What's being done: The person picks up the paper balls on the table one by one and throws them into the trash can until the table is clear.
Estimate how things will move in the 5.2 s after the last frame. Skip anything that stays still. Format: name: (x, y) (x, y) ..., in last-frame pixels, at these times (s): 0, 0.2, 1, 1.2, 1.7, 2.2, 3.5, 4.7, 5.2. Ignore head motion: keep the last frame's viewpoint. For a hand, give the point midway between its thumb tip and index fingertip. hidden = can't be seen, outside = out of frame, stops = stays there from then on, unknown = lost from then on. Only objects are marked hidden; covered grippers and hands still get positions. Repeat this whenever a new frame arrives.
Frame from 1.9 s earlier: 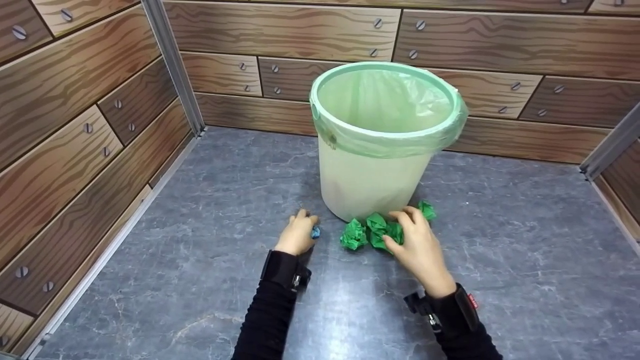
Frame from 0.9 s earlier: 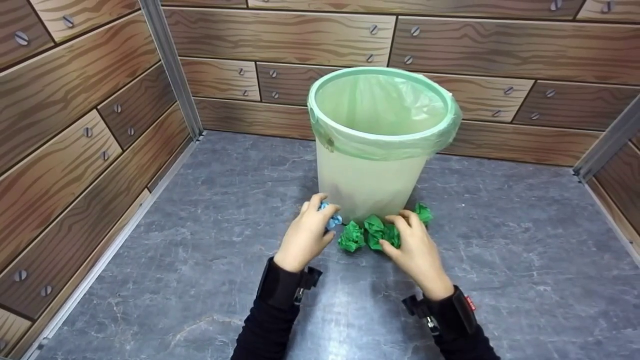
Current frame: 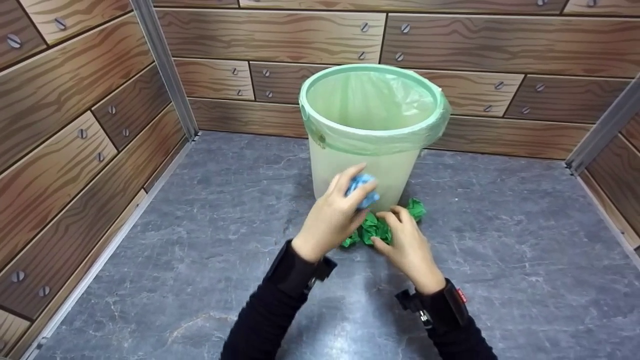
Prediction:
blue crumpled paper ball: (363, 190) (375, 150) hidden hidden hidden hidden hidden hidden hidden
left hand: (380, 200) (392, 163) (376, 115) (372, 118) (381, 173) (370, 217) (363, 224) stops

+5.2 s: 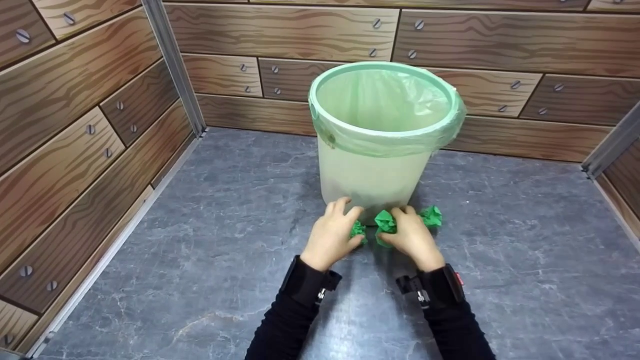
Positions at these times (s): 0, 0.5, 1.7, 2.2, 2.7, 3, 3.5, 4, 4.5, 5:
large green crumpled paper ball: (386, 225) (391, 222) (446, 170) (437, 84) (429, 80) (422, 90) hidden hidden hidden hidden
right hand: (391, 227) (396, 223) (443, 172) (434, 88) (429, 81) (424, 81) (423, 87) (426, 115) (413, 184) (401, 209)

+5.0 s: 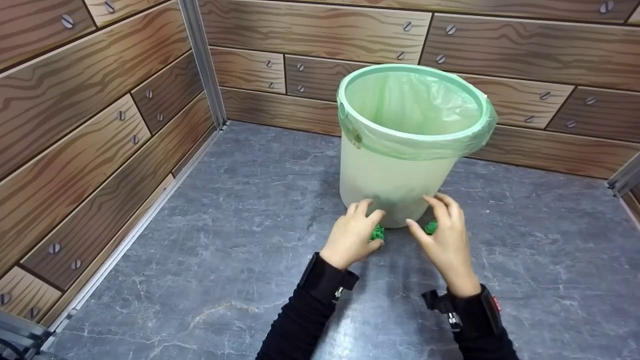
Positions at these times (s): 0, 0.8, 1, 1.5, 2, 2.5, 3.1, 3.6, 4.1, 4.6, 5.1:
green crumpled paper ball: (377, 233) (377, 233) (377, 233) (380, 239) (377, 243) (382, 229) (382, 214) (389, 208) (407, 121) hidden hidden
left hand: (390, 231) (390, 234) (392, 235) (389, 242) (385, 248) (392, 231) (396, 221) (404, 215) (424, 129) (414, 111) (406, 126)
right hand: (424, 214) (426, 217) (427, 218) (429, 219) (430, 223) (430, 223) (429, 225) (429, 226) stops

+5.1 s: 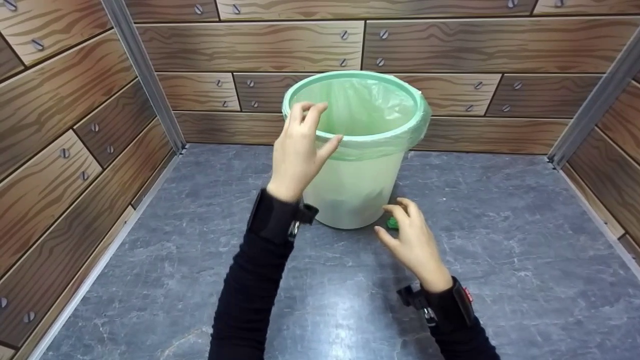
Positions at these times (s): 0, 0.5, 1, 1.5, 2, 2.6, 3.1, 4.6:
left hand: (343, 130) (355, 200) (353, 218) (351, 219) stops
right hand: (389, 223) (388, 222) (384, 225) (392, 224) (404, 217) (403, 215) (400, 223) (393, 224)

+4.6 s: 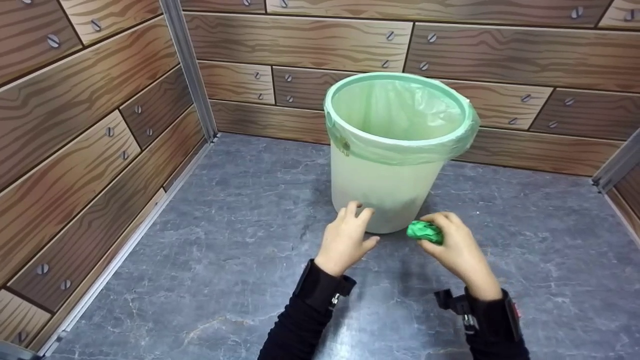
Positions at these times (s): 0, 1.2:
green crumpled paper ball: (425, 232) (450, 193)
right hand: (428, 234) (453, 196)

